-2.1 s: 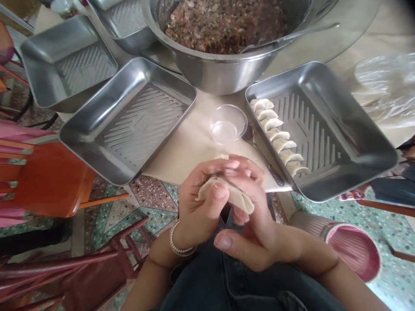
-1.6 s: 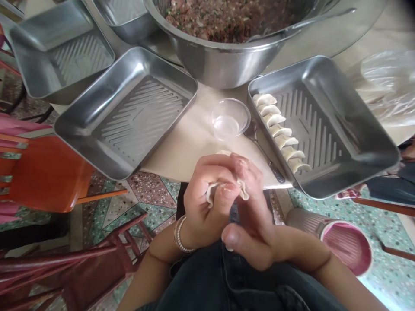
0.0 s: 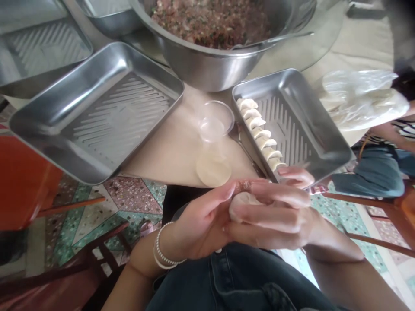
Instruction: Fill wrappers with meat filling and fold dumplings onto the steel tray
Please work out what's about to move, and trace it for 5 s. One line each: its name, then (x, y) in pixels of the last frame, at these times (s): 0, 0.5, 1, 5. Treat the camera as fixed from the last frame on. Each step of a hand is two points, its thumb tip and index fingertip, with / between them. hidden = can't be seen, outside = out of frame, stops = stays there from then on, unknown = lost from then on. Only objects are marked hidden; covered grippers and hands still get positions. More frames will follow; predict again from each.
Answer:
pleated dumpling: (244, 206) (296, 172) (282, 174) (285, 177)
round dumpling wrapper: (213, 166) (213, 166) (213, 166) (167, 135)
long metal spoon: (271, 41) (271, 41) (271, 41) (243, 2)
left hand: (235, 182)/(274, 191) (213, 159)/(243, 154) (178, 152)/(200, 142) (146, 126)/(153, 123)
right hand: (239, 218)/(229, 221) (299, 172)/(297, 166) (288, 175)/(282, 173) outside/(242, 5)

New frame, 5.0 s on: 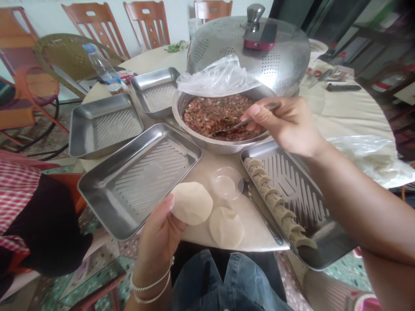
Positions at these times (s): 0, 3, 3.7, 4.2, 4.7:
round dumpling wrapper: (191, 203) (213, 231) (205, 219) (210, 231) (209, 231)
long metal spoon: (245, 122) (259, 154) stops
left hand: (175, 192)/(181, 189) (193, 221)/(216, 210) (185, 211)/(205, 200) (190, 218)/(212, 216) (185, 218)/(215, 211)
right hand: (250, 108)/(244, 122) (267, 189)/(266, 154) (235, 289)/(227, 250) (231, 275)/(220, 219) (241, 282)/(220, 209)

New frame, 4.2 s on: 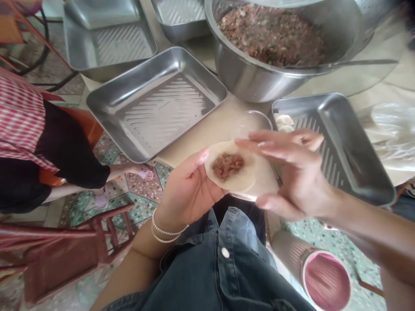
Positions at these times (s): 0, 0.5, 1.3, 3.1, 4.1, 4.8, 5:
round dumpling wrapper: (229, 165) (228, 165) (220, 163) (260, 193) (265, 181) (260, 184) (259, 178)
left hand: (210, 149)/(240, 145) (206, 147)/(243, 143) (186, 141)/(234, 139) (235, 169)/(274, 167) (237, 183)/(277, 162) (252, 188)/(255, 151) (273, 213)/(259, 155)
right hand: (255, 196)/(255, 145) (275, 198)/(254, 137) (256, 174)/(246, 126) (272, 212)/(269, 208) (269, 186)/(276, 178) (272, 179)/(272, 179) (270, 181)/(271, 177)

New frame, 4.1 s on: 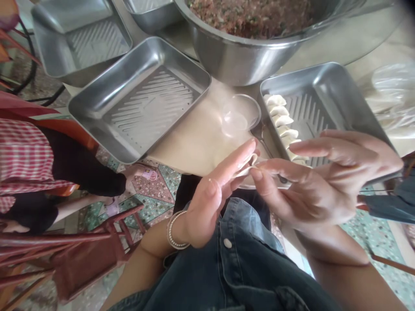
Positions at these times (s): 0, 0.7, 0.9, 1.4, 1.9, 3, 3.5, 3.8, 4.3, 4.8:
round dumpling wrapper: (248, 167) (245, 170) (244, 165) (241, 167) (247, 178) (243, 181) (235, 174) (236, 173) (239, 175) (236, 170)
left hand: (214, 172)/(258, 145) (235, 175)/(238, 137) (258, 199)/(244, 140) (262, 203)/(231, 139) (266, 206)/(270, 156) (263, 191)/(276, 172) unknown
right hand: (256, 171)/(262, 163) (258, 164)/(256, 164) (256, 166)/(255, 162) (246, 173)/(245, 168) (255, 174)/(251, 170) (243, 188)/(240, 187) (249, 216)/(265, 137) (229, 244)/(251, 150) (234, 241)/(247, 163) (223, 221)/(248, 150)

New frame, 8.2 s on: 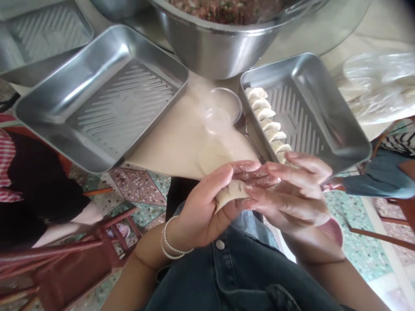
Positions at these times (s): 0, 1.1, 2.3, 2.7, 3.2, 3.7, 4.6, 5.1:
round dumpling wrapper: (231, 193) (274, 90) (270, 87) stops
round dumpling wrapper: (214, 159) (214, 159) (214, 159) (214, 159) (214, 159) (219, 163) (226, 187) (199, 160)
left hand: (229, 169)/(253, 166) (182, 150)/(199, 144) (183, 151)/(185, 142) (209, 159)/(210, 147) (211, 161)/(211, 148) (206, 168)/(209, 160) (219, 178)/(234, 159) (184, 150)/(205, 139)

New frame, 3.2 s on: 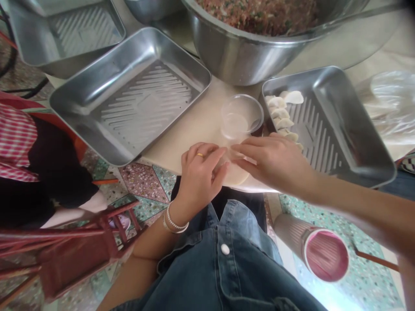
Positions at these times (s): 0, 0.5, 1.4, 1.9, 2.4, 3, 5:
round dumpling wrapper: (233, 168) (234, 168) (244, 193) (217, 163) (211, 153) (219, 156) (246, 165)
long metal spoon: (344, 21) (344, 21) (344, 21) (344, 21) outside outside outside
left hand: (226, 165)/(226, 152) (221, 171)/(225, 164) (238, 183)/(252, 166) (205, 152)/(226, 143) (192, 144)/(220, 130) (194, 140)/(230, 128) (222, 142)/(262, 139)
right hand: (235, 158)/(235, 152) (241, 159)/(237, 154) (267, 203)/(254, 202) unknown

